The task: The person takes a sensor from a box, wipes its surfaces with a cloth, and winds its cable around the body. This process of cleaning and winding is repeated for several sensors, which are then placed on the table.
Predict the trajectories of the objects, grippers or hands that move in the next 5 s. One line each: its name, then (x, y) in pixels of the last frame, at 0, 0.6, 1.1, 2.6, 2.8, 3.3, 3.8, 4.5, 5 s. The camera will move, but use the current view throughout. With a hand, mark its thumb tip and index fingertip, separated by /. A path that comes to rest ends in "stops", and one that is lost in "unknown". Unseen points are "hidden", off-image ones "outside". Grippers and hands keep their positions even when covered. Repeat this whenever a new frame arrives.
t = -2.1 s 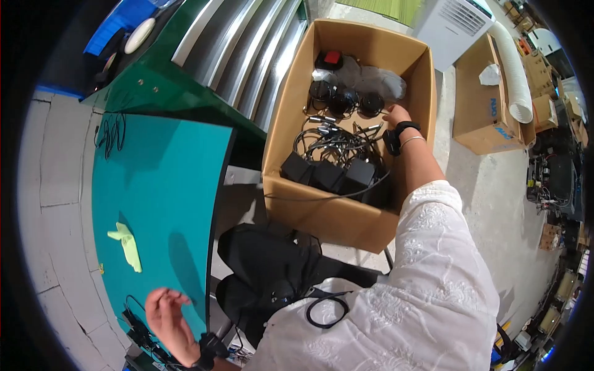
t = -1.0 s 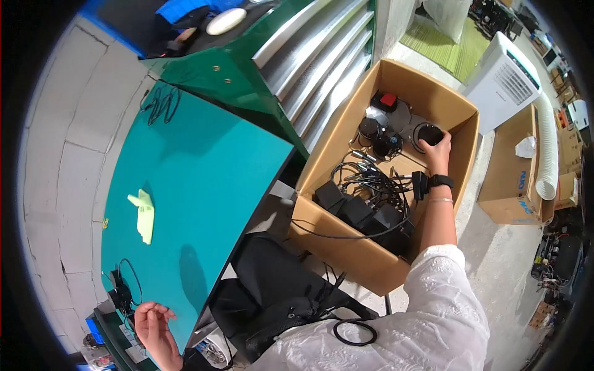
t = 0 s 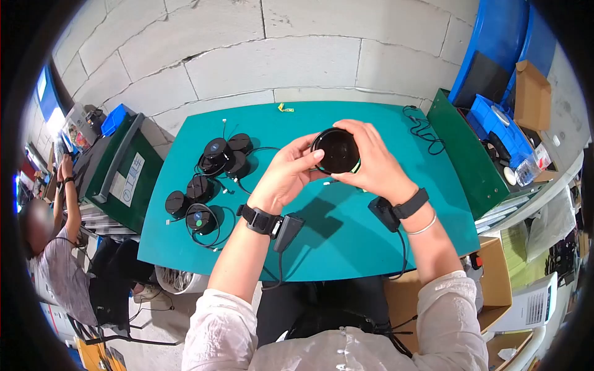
black round sensor with cable: (335, 151) (330, 163) (330, 163) (334, 169) (339, 161) (332, 168) (333, 160) (317, 161) (303, 160)
light green cloth: (356, 167) (356, 167) (356, 167) (356, 167) (356, 167) (356, 167) (356, 167) (372, 174) (374, 148)
left hand: (322, 149)/(330, 135) (317, 160)/(321, 151) (323, 166)/(324, 147) (330, 179)/(321, 143) (328, 174)/(314, 139) (330, 180)/(327, 156) (329, 175)/(323, 152) (306, 152)/(316, 146) (285, 143)/(317, 145)
right hand: (340, 174)/(340, 124) (336, 181)/(336, 143) (338, 181)/(337, 145) (335, 180)/(335, 157) (341, 166)/(344, 146) (337, 176)/(335, 149) (344, 158)/(342, 150) (389, 167)/(400, 158) (395, 134)/(385, 131)

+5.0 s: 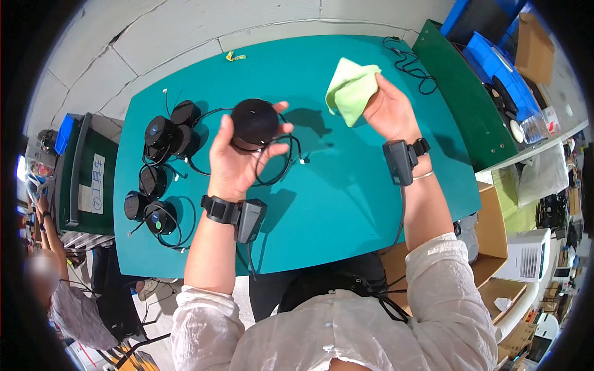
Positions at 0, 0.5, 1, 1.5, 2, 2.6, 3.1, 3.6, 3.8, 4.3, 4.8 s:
black round sensor with cable: (254, 123) (278, 136) (286, 144) (263, 126) (260, 121) (282, 121) (268, 115) (269, 115) (259, 117) (281, 128) (302, 140)
light green cloth: (352, 90) (308, 126) (314, 104) (316, 117) (329, 110) (284, 108) (291, 154) (362, 73) (262, 117) (281, 127) (303, 127)
left hand: (221, 111)/(268, 101) (266, 127)/(290, 110) (269, 142)/(300, 111) (229, 116)/(268, 104) (240, 115)/(260, 97) (305, 154)/(276, 97) (282, 142)/(266, 93) (248, 112)/(264, 100) (245, 114)/(260, 107) (290, 144)/(271, 109) (322, 180)/(300, 122)
right hand: (379, 73)/(366, 69) (327, 99)/(325, 97) (307, 121)/(307, 113) (334, 93)/(319, 97) (350, 83)/(331, 87) (300, 148)/(285, 91) (302, 121)/(282, 128) (366, 78)/(352, 74) (293, 148)/(270, 112) (295, 150)/(286, 114) (306, 123)/(304, 113)

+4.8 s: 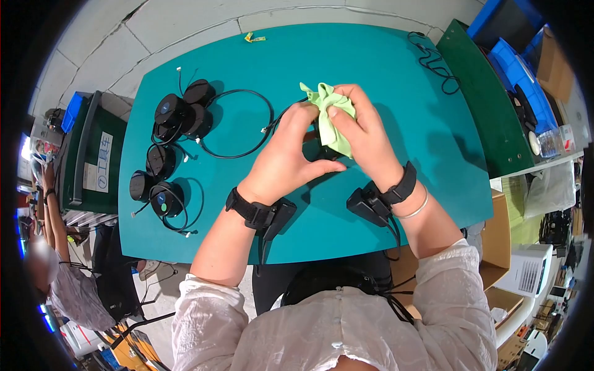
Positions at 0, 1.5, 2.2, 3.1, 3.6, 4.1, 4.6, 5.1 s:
black round sensor with cable: (325, 128) (306, 107) (292, 96) (297, 101) (285, 95) (311, 116) (265, 89) (266, 106)
light green cloth: (330, 114) (337, 111) (387, 62) (334, 105) (334, 113) (328, 102) (350, 99) (371, 102)
left hand: (343, 172)/(325, 109) (327, 135)/(292, 87) (250, 90)/(296, 80) (299, 120)/(285, 77) (299, 124)/(277, 73) (321, 146)/(300, 81) (219, 91)/(274, 71) (239, 90)/(283, 69)
right hand: (331, 110)/(329, 100) (348, 99)/(328, 97) (392, 81)/(380, 64) (349, 97)/(328, 89) (359, 92)/(339, 89) (339, 105)/(326, 87) (375, 83)/(358, 78) (384, 77)/(370, 70)

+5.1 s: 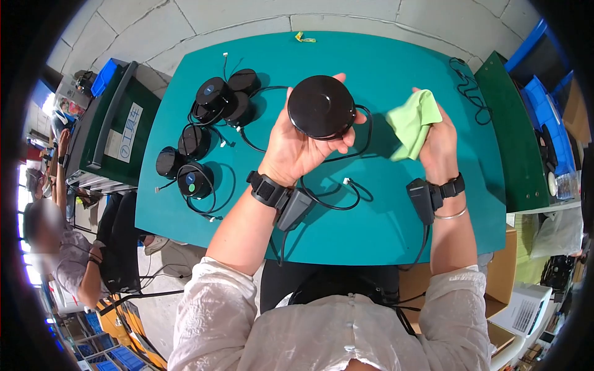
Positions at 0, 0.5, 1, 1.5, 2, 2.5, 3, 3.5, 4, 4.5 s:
black round sensor with cable: (321, 108) (334, 121) (342, 100) (326, 93) (317, 92) (319, 92) (328, 93) (324, 90) (326, 91) (362, 110)
light green cloth: (414, 122) (425, 123) (423, 121) (429, 123) stops
left hand: (299, 87)/(342, 76) (292, 84)/(351, 82) (315, 94)/(336, 84) (301, 88)/(323, 84) (303, 92)/(300, 87) (304, 91)/(301, 87) (308, 93)/(313, 84) (300, 88)/(322, 81) (303, 90)/(320, 81) (360, 146)/(340, 79)
right hand: (429, 101)/(417, 91) (434, 110)/(426, 98) (429, 110)/(434, 95) (407, 107)/(397, 105) (368, 164)/(362, 157) (360, 163)/(360, 155) (369, 142)/(369, 145) (370, 153)/(370, 142) (372, 157)/(372, 148) (396, 110)/(385, 97)

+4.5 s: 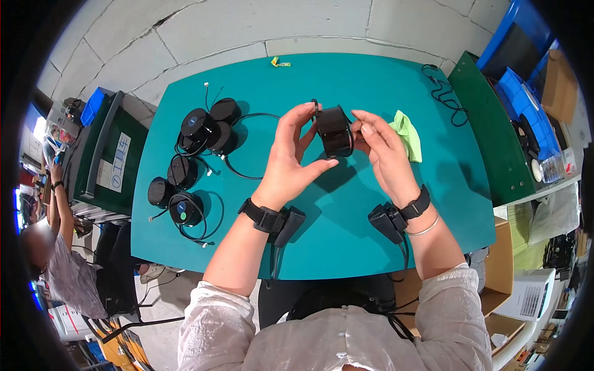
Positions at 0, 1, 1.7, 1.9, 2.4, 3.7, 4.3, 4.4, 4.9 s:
black round sensor with cable: (334, 131) (335, 137) (333, 145) (327, 149) (266, 87) (259, 93) stops
black round sensor with cable: hidden hidden hidden hidden hidden (478, 273) (463, 258) (463, 257) (462, 262)
left hand: (335, 165)/(310, 105) (333, 157)/(317, 115) (312, 140)/(325, 126) (319, 140)/(325, 136) (259, 123)/(279, 125) (295, 120)/(305, 120) (381, 196)/(371, 194) (397, 211)/(385, 205) (387, 210)/(377, 198)
right hand: (366, 127)/(356, 115) (346, 164)/(339, 126) (336, 173)/(346, 118) (336, 172)/(328, 121) (268, 102)/(259, 69) (498, 277)/(496, 276) (464, 259)/(470, 261) (463, 257)/(469, 260) (457, 266)/(461, 268)

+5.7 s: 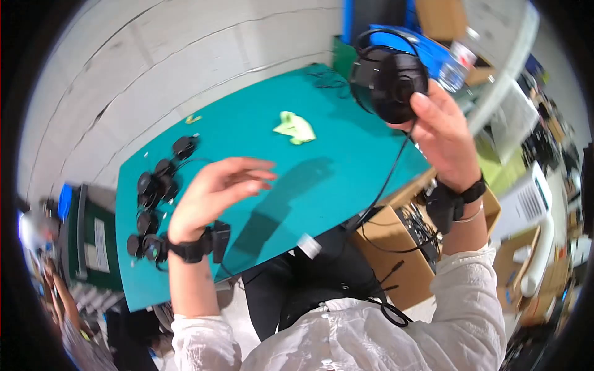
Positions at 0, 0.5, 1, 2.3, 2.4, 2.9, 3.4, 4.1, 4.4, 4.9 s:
black round sensor with cable: (390, 83) (221, 127) (240, 156) (234, 153) (234, 152) (246, 139) (293, 103) (244, 157) (239, 165) (253, 193)
left hand: (258, 187)/(269, 166) (202, 140)/(213, 128) (211, 148)/(228, 147) (228, 165)/(217, 142) (229, 165)/(215, 141) (193, 152)/(202, 145) (156, 162)/(157, 154) (237, 157)/(233, 151) (225, 160)/(224, 146) (237, 186)/(249, 165)
right hand: (422, 95)/(392, 71) (218, 130)/(217, 132) (244, 129)/(240, 142) (238, 158)/(236, 136) (238, 157)/(233, 133) (243, 135)/(243, 132) (293, 102)/(283, 107) (242, 149)/(243, 150) (249, 135)/(252, 150) (238, 159)/(224, 149)

